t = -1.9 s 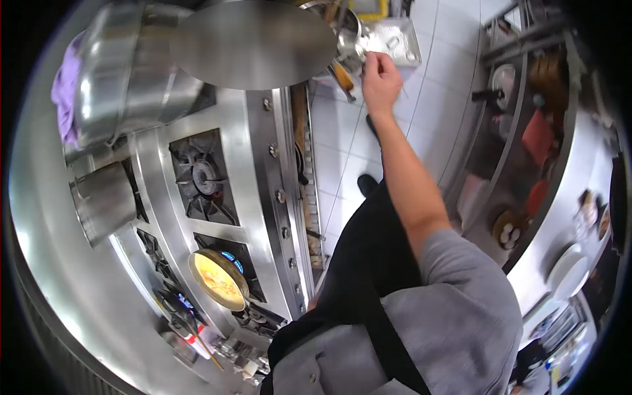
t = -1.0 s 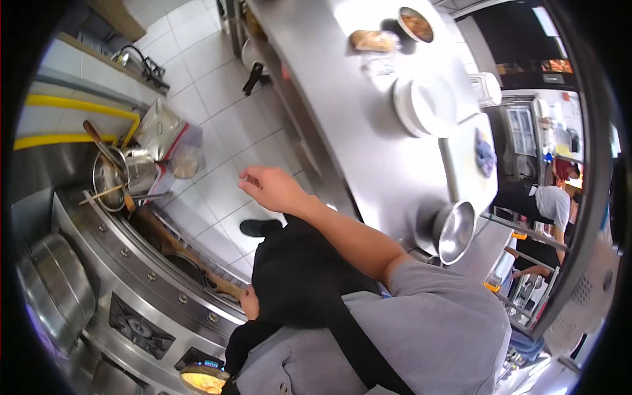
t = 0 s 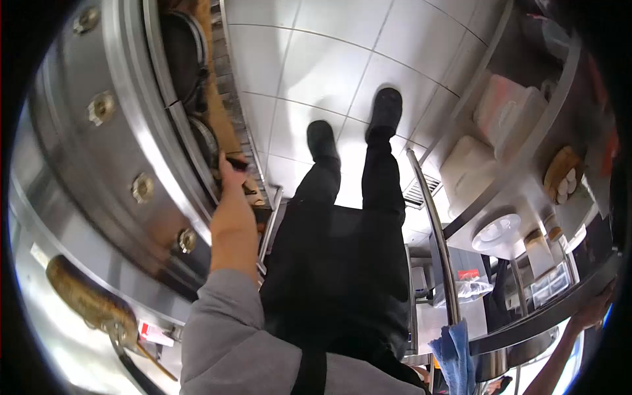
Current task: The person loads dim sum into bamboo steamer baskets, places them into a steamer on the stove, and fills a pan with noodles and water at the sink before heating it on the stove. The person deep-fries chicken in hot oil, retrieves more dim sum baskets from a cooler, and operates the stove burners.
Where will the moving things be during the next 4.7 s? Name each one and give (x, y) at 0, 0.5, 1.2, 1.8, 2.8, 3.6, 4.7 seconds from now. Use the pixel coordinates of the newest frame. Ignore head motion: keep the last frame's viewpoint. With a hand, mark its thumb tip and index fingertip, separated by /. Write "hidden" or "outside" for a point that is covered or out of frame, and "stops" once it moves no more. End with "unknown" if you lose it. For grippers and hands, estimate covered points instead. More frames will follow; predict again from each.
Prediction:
steel frying pan with black handle: (204, 143) (242, 154) hidden hidden hidden hidden hidden
left hand: (224, 151)/(233, 157) (314, 183)/(312, 186) unknown

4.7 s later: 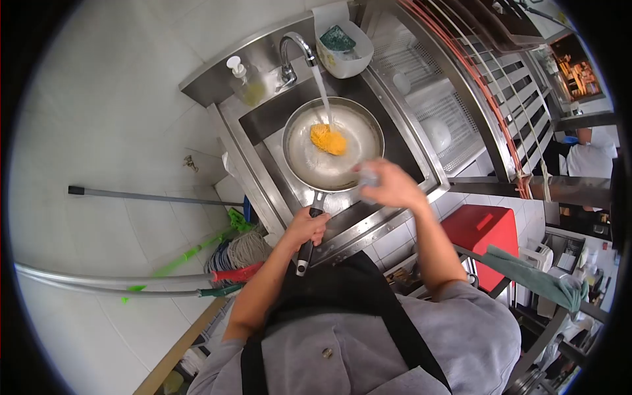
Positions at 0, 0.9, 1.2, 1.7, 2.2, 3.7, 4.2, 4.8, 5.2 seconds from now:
bundle of yellow noodles: (328, 139) (331, 139) (324, 131) (323, 130) (328, 135) (335, 123) (332, 133) (326, 150) (328, 142)
small clear plastic bag: (368, 180) (343, 136) (338, 132) (335, 132) hidden hidden hidden (353, 85) (340, 102)
left hand: (331, 216)/(323, 222) (337, 218)/(330, 219) (329, 212)/(323, 214) (332, 210)/(325, 212) (331, 204)/(324, 207) (334, 213)/(328, 216) (332, 214)/(326, 215) (328, 217)/(321, 218) (333, 203)/(327, 205)
right hand: (365, 190)/(359, 171) (343, 145)/(343, 134) (334, 132)/(337, 124) (334, 134)/(337, 122) (337, 124)/(344, 116) (340, 138)/(339, 126) (341, 148)/(341, 140) (332, 73)/(325, 69) (324, 111)/(317, 116)

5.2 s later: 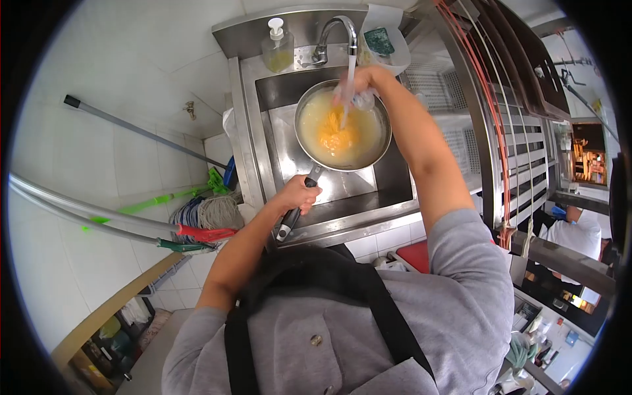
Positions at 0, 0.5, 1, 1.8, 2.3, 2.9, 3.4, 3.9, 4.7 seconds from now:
steel frying pan with black handle: (343, 126) (344, 120) (344, 125) (328, 140) (325, 251) (285, 329) outside outside outside
bundle of yellow noodles: (338, 131) (334, 128) (339, 130) (326, 141) (320, 256) (281, 329) outside outside outside
small clear plastic bag: (361, 99) (352, 88) (342, 78) (375, 90) (343, 336) (253, 386) outside outside hidden
curved chrome faucet: (334, 25) (334, 25) (336, 24) (344, 29) (340, 109) hidden hidden hidden hidden
left hand: (322, 192)/(316, 191) (324, 186)/(318, 185) (322, 195)/(315, 192) (291, 215)/(283, 212) (244, 294)/(240, 288) (241, 321)/(243, 316) outside outside outside
right hand: (343, 101)/(335, 104) (349, 121)/(349, 114) (325, 70)/(308, 59) (363, 72)/(363, 60) (344, 335)/(350, 331) (253, 386)/(253, 386) outside outside outside

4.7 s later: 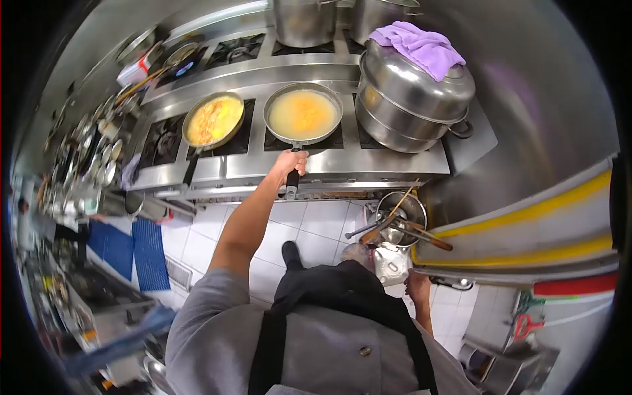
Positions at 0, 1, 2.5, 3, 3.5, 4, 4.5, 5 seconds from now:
small clear plastic bag: hidden hidden hidden hidden hidden (266, 379) (179, 364) (131, 345)
blue long-nosed gas lighter: hidden hidden (331, 181) (317, 157) (178, 370) outside hidden hidden
left hand: (307, 154)/(300, 156) (320, 230)/(320, 236) (333, 169)/(340, 173) (255, 281)/(260, 281) (202, 315)/(195, 307) unknown

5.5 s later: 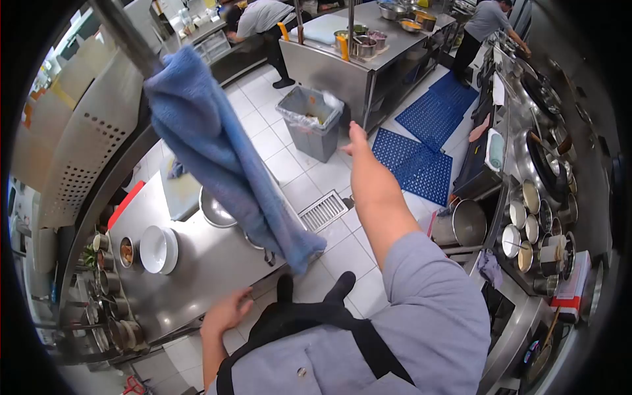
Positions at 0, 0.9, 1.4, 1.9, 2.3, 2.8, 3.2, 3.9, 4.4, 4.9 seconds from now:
small steel bowl: (127, 252) (125, 253) (192, 278) (364, 242) (404, 225) (458, 209) (472, 216) (511, 241) (530, 222) (530, 200)
piece of chicken: (127, 254) (126, 256) (196, 279) (366, 243) (407, 226) (459, 207) (472, 216) (513, 239) (530, 221) (530, 198)
left hand: (250, 303)/(246, 292) (127, 259)/(130, 257) (179, 286)/(183, 276) (340, 244)/(344, 238) (387, 221)/(390, 218) (441, 201)/(443, 199) (458, 211)/(458, 210) (502, 228)/(503, 226) (519, 210)/(520, 212) (519, 189)/(518, 191)
right hand: (353, 123)/(356, 131) (371, 291)/(368, 292) (333, 255)/(333, 259) (396, 211)/(379, 223) (433, 211)/(422, 218) (538, 349)/(540, 342) (544, 328)/(544, 311) (549, 330)/(550, 324) (556, 342)/(556, 340) (561, 325)/(563, 324)

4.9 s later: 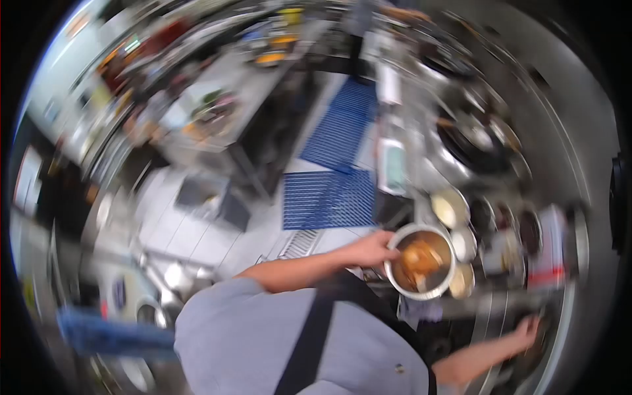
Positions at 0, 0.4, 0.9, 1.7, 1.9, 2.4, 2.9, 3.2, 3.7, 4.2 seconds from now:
small steel bowl: (420, 262) (446, 259) (457, 279) (492, 279) (513, 277) (564, 318) (569, 336) (560, 315) (523, 331) (503, 327)
piece of chicken: (420, 260) (459, 268) (469, 288) (497, 288) (515, 283) (564, 319) (551, 380) (545, 383) (542, 367) (541, 357)
wire spider strainer with wooden handle: (540, 336) (545, 331) (549, 322) (556, 323) (559, 320) (552, 363) (541, 382) (539, 386) (536, 371) (532, 363)
left hand: (399, 255)/(402, 251) (432, 246)/(437, 245) (448, 265)/(454, 262) (485, 262)/(486, 265) (509, 260)/(507, 263) (566, 308)/(569, 301) (569, 331)/(579, 328) (559, 302)/(556, 306) (521, 316)/(516, 320) (498, 313)/(494, 318)
right hand: (536, 325)/(539, 322) (529, 337)/(530, 330) (530, 331)/(530, 326) (538, 332)/(539, 327) (539, 330)/(536, 327) (513, 379)/(510, 378) outside/(504, 393) outside (513, 381)/(515, 380) (507, 379)/(504, 376)

